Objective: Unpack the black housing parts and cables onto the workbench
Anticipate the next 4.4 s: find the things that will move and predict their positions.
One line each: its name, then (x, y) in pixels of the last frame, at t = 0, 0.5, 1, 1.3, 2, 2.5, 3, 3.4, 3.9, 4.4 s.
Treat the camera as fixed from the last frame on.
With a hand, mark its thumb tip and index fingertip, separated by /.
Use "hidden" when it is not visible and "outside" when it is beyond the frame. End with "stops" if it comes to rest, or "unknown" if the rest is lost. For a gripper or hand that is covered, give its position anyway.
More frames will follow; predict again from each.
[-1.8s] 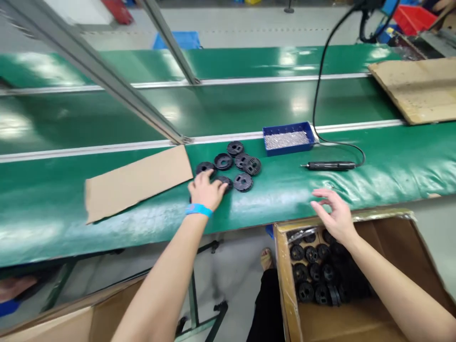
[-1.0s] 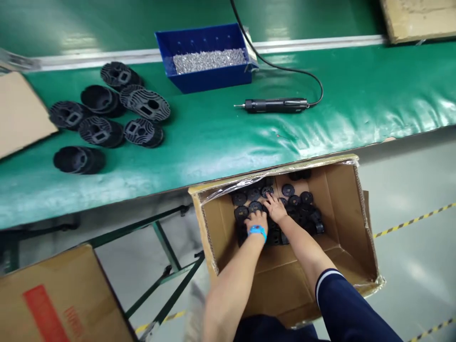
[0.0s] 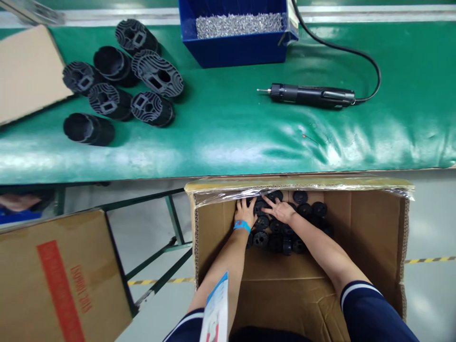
bunch of black housing parts: (248, 204) (247, 203) (249, 204) (249, 202) (292, 203) (145, 151) (115, 103) (129, 115) stops
bunch of black housing parts: (271, 202) (269, 201) (271, 203) (269, 203) (327, 236) (227, 139) (157, 98) (171, 102) stops
left hand: (255, 216)/(256, 198) (253, 218)/(255, 200) (253, 218)/(256, 202) (252, 220)/(254, 202) (295, 247)/(303, 213) (137, 192)/(127, 154) (112, 123)/(88, 83) (138, 132)/(131, 96) (284, 278)/(302, 253) (282, 233)/(289, 217)
right hand: (275, 210)/(261, 209) (270, 208)/(259, 206) (270, 210)/(262, 210) (270, 210)/(261, 210) (341, 260)/(320, 238) (229, 163)/(208, 141) (127, 108)/(112, 74) (238, 216)/(235, 210) (313, 243)/(315, 222) (311, 237)/(313, 221)

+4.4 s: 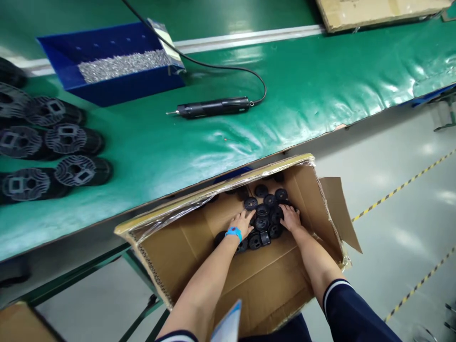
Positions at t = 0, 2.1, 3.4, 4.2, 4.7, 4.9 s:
bunch of black housing parts: (253, 228) (254, 223) outside outside hidden hidden
bunch of black housing parts: (284, 217) (307, 232) outside outside hidden hidden
bunch of black housing parts: hidden hidden hidden (272, 238) (279, 228) (280, 231)
left hand: (254, 228)/(256, 211) (264, 227)/(260, 222) outside (81, 163)/(85, 144) unknown
right hand: (281, 220)/(279, 206) (302, 241)/(307, 219) outside (279, 226)/(278, 224) (284, 233)/(285, 214) (283, 243)/(278, 221)

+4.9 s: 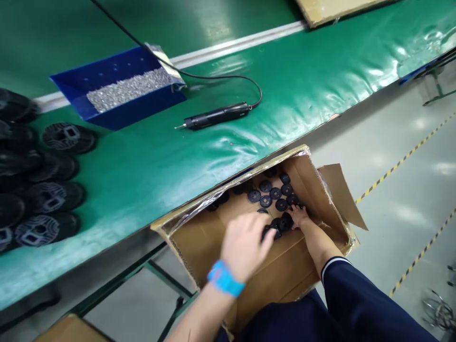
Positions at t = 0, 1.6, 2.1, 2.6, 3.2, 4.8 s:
bunch of black housing parts: (271, 231) (274, 224) (173, 270) outside outside outside
bunch of black housing parts: (289, 219) (285, 210) (230, 207) (77, 172) (111, 166) (85, 192)
left hand: (262, 231)/(260, 216) (276, 205)/(281, 221) (154, 256)/(202, 210) outside outside outside
right hand: (293, 229)/(285, 210) (276, 209)/(275, 199) (197, 230)/(217, 153) (16, 154)/(65, 143) (77, 147)/(105, 126) (64, 226)/(74, 206)

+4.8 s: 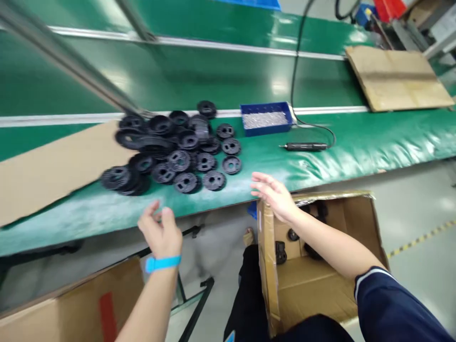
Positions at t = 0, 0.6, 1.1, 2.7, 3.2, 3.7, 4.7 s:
bunch of black housing parts: (280, 253) (280, 253) (273, 249) (214, 170) (210, 170) (212, 162) hidden
bunch of black housing parts: (313, 249) (320, 249) (311, 252) (260, 158) (250, 149) (227, 138) hidden
left hand: (169, 210)/(159, 201) (308, 258)/(305, 250) (280, 254)/(276, 244) (205, 156)/(211, 158) (223, 178)/(194, 169) (236, 170)/(205, 162) (313, 240)/(314, 228)
right hand: (259, 186)/(257, 177) (326, 245)/(328, 240) (306, 250)/(313, 242) (255, 170)/(254, 150) (248, 162)/(250, 159) (226, 143)/(231, 124) (327, 252)/(326, 237)

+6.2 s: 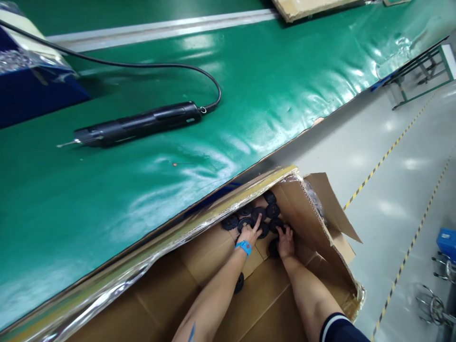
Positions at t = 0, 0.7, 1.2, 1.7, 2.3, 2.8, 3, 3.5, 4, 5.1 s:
bunch of black housing parts: (252, 226) (250, 231) (250, 237) hidden hidden hidden hidden hidden hidden hidden
bunch of black housing parts: (279, 237) (276, 237) (275, 236) (269, 267) outside outside outside outside hidden hidden
bunch of black housing parts: hidden hidden hidden hidden hidden hidden hidden (202, 329) (222, 292) (218, 282)
bunch of black housing parts: hidden hidden hidden hidden hidden hidden hidden (271, 214) (266, 203) (260, 215)
left hand: (255, 234)/(263, 230) (252, 239)/(258, 238) (252, 246)/(259, 243) outside unknown
right hand: (284, 239)/(276, 227) (281, 240)/(274, 230) (281, 241)/(274, 229) (268, 264)/(260, 249) unknown

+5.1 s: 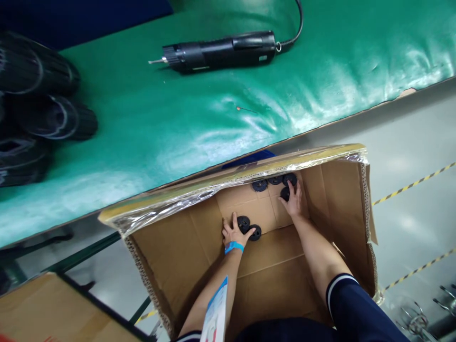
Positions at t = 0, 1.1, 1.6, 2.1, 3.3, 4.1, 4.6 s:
bunch of black housing parts: (242, 228) (246, 228) (253, 221) (245, 223) outside outside outside
bunch of black housing parts: (288, 187) (282, 186) (282, 184) (281, 200) outside outside outside
left hand: (253, 230)/(236, 215) (261, 235)/(251, 223) (258, 227)/(261, 214) (256, 225)/(254, 210) outside outside outside
right hand: (282, 197)/(290, 182) (279, 188)/(273, 175) (278, 188)/(275, 177) (280, 204)/(279, 192) unknown

